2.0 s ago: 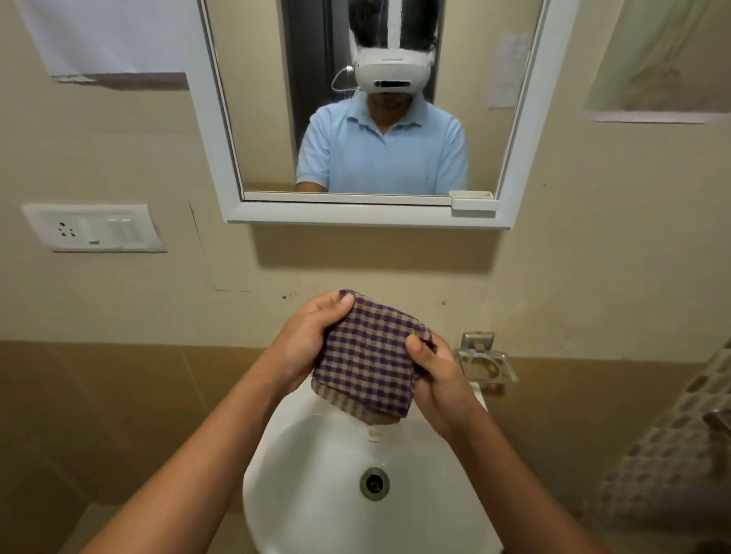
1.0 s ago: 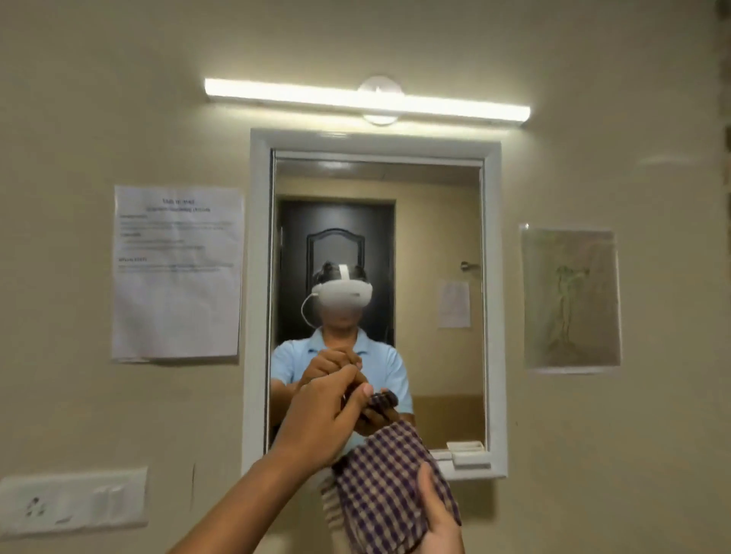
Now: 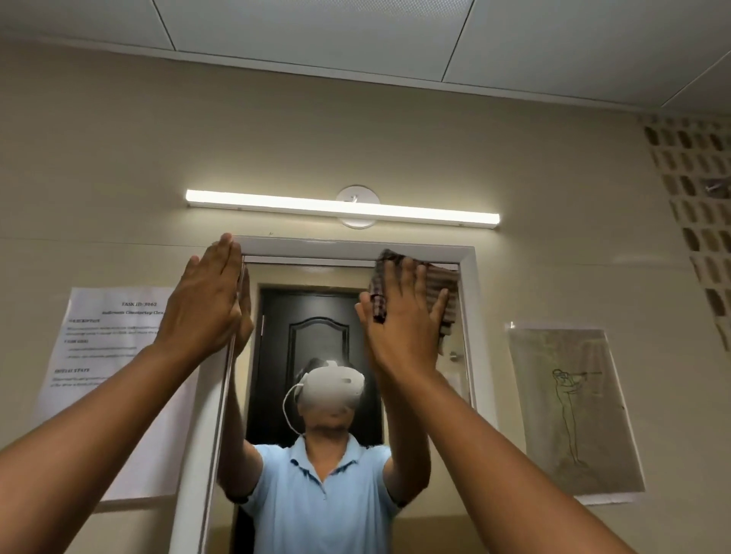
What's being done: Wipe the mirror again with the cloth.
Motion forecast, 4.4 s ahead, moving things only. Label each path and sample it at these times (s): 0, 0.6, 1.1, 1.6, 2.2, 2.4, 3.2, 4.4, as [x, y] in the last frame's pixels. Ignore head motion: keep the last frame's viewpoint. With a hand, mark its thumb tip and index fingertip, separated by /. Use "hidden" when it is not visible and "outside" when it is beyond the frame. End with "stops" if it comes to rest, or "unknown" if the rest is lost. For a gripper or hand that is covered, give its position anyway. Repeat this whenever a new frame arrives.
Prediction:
purple checkered cloth: [413, 288] [444, 290] [323, 289] [366, 288] [279, 285] [276, 296] [438, 313] [347, 346]
left hand: [230, 292]/[231, 242] [229, 299]/[233, 246] [224, 301]/[229, 249] [223, 298]/[227, 251] [224, 295]/[227, 252] [220, 297]/[226, 252] [217, 356]/[220, 299] [220, 356]/[215, 308]
right hand: [365, 294]/[394, 257] [405, 310]/[427, 268] [273, 310]/[297, 260] [325, 308]/[342, 261] [233, 305]/[250, 256] [229, 321]/[247, 272] [403, 332]/[420, 290] [317, 384]/[325, 328]

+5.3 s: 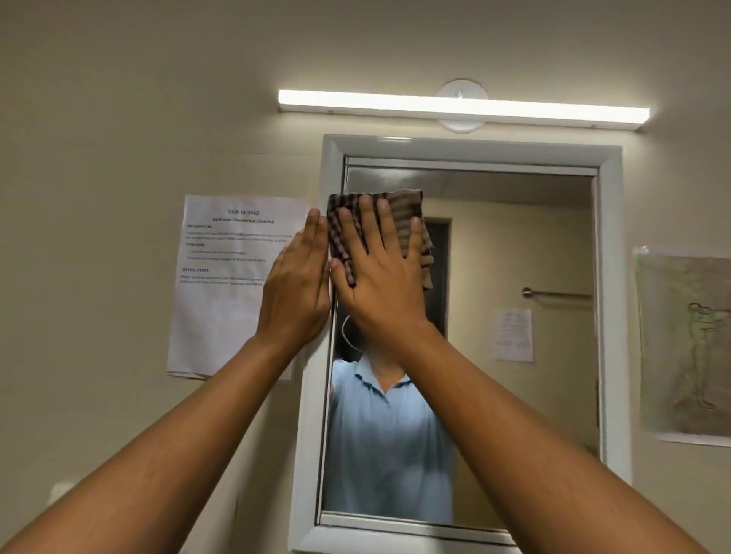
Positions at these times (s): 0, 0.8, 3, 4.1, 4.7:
purple checkered cloth: [377, 234] [409, 293] [561, 460] [360, 411] [568, 412]
left hand: [329, 263]/[320, 216] [320, 308]/[317, 259] [319, 309]/[309, 270] [319, 373]/[304, 317] [308, 424]/[306, 368]
right hand: [338, 262]/[353, 210] [380, 333]/[385, 277] [517, 479]/[550, 429] [323, 451]/[338, 389] [526, 422]/[566, 385]

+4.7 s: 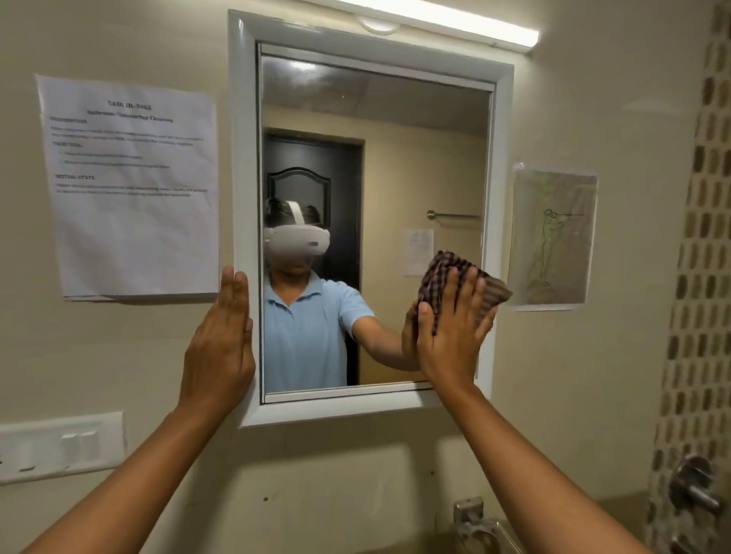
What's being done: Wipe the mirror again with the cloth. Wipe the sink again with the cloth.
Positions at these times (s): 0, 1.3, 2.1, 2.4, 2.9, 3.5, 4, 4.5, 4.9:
purple checkered cloth: [459, 291] [460, 314] [378, 404] [450, 417] [379, 491] outside outside outside outside
left hand: [247, 323]/[238, 273] [246, 351]/[243, 298] [273, 344]/[254, 309] [254, 359]/[243, 301] [275, 451]/[255, 399] outside outside outside outside
right hand: [430, 302]/[459, 272] [429, 333]/[456, 297] [397, 434]/[358, 418] [470, 443]/[430, 420] [383, 485]/[372, 465] outside outside outside outside

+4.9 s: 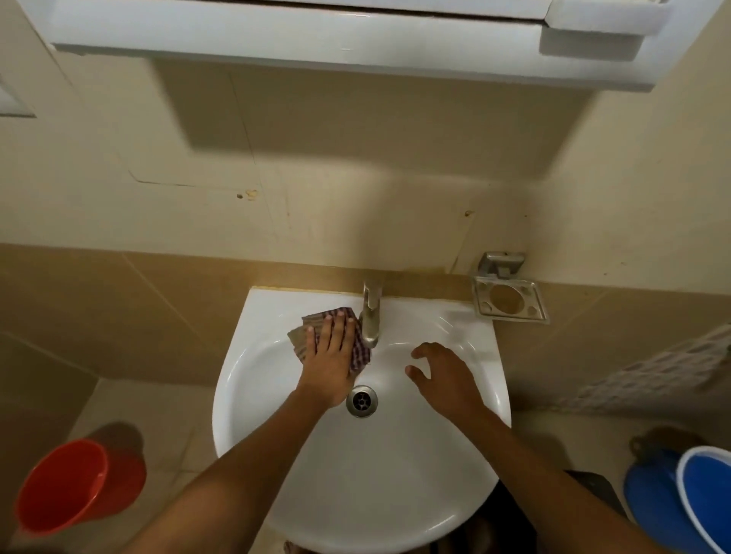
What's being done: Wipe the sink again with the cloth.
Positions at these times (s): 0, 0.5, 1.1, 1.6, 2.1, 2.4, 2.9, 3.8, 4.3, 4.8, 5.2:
purple checkered cloth: [331, 339] [275, 328] [330, 320] [396, 359] [444, 329] [470, 336] [494, 491] [253, 493] [329, 546] [258, 496] [241, 457]
left hand: [363, 362]/[349, 322] [286, 359]/[289, 315] [359, 343]/[350, 304] [416, 393]/[408, 353] [473, 350]/[458, 311] [497, 357]/[489, 321] [510, 535]/[520, 469] [287, 539]/[263, 491] outside/[338, 530] [293, 522]/[274, 483] [267, 478]/[256, 432]
right hand: [409, 365]/[412, 355] [397, 370]/[406, 335] [398, 371]/[405, 334] [447, 377]/[456, 343] [500, 394]/[487, 354] [527, 385]/[512, 373] [508, 390]/[496, 379] [421, 515]/[422, 513] [426, 519]/[428, 524] [427, 522]/[430, 521] [426, 523]/[427, 516]

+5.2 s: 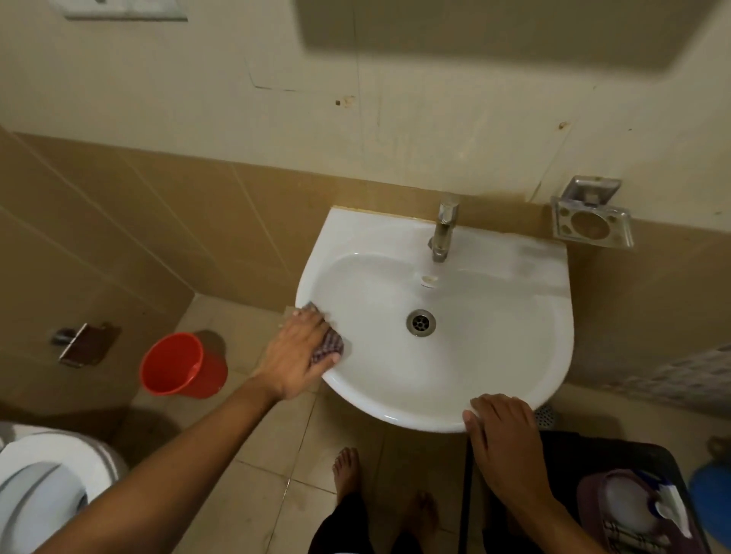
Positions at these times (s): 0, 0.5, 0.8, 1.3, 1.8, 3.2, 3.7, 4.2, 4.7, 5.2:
purple checkered cloth: [318, 335] [335, 240] [361, 237] [336, 302] [415, 376] [350, 327] [479, 361] [489, 363] [380, 300] [381, 355]
left hand: [338, 352]/[330, 321] [353, 248]/[330, 226] [389, 254]/[367, 221] [359, 319]/[353, 288] [443, 394]/[434, 366] [378, 347]/[352, 320] [508, 374]/[483, 345] [512, 386]/[498, 352] [383, 321]/[390, 294] [388, 354]/[399, 360]
right hand: [474, 411]/[474, 412] [474, 401]/[476, 405] [466, 398]/[469, 402] [436, 352]/[452, 335] [483, 364]/[484, 369] [540, 366]/[541, 353] [543, 363]/[539, 352] [549, 360]/[541, 346] [519, 358]/[520, 349] [443, 349]/[446, 340]

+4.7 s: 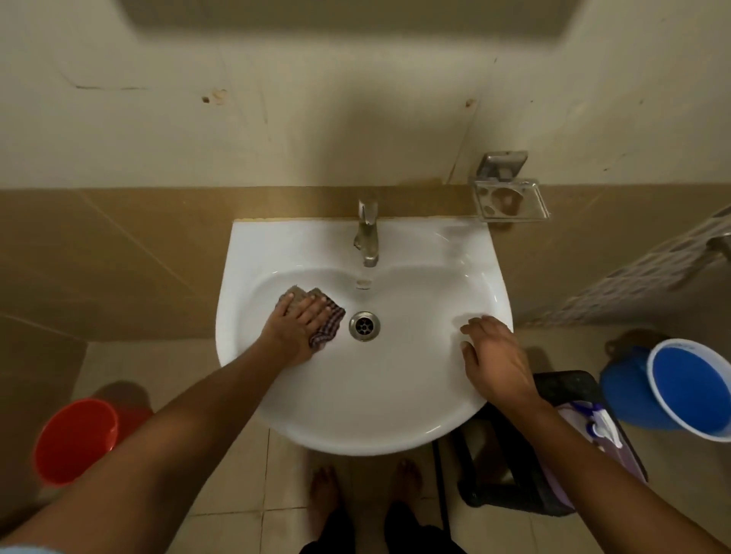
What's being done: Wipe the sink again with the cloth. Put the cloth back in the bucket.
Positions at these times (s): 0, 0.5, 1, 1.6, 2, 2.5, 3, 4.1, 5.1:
purple checkered cloth: [316, 315] [333, 385] [371, 347] [354, 292] [331, 306] [370, 345] [533, 376] outside [665, 505]
left hand: [325, 338]/[326, 305] [341, 384]/[353, 383] [356, 306]/[366, 324] [296, 299]/[309, 311] [274, 299]/[285, 309] [342, 319]/[347, 318] [519, 350]/[517, 335] outside [660, 520]/[644, 500]
right hand: [470, 345]/[468, 335] [397, 360]/[397, 347] [374, 346]/[375, 331] [367, 277]/[371, 276] [340, 314]/[331, 301] [371, 347]/[373, 318] [547, 379]/[543, 356] outside [681, 516]/[675, 503]

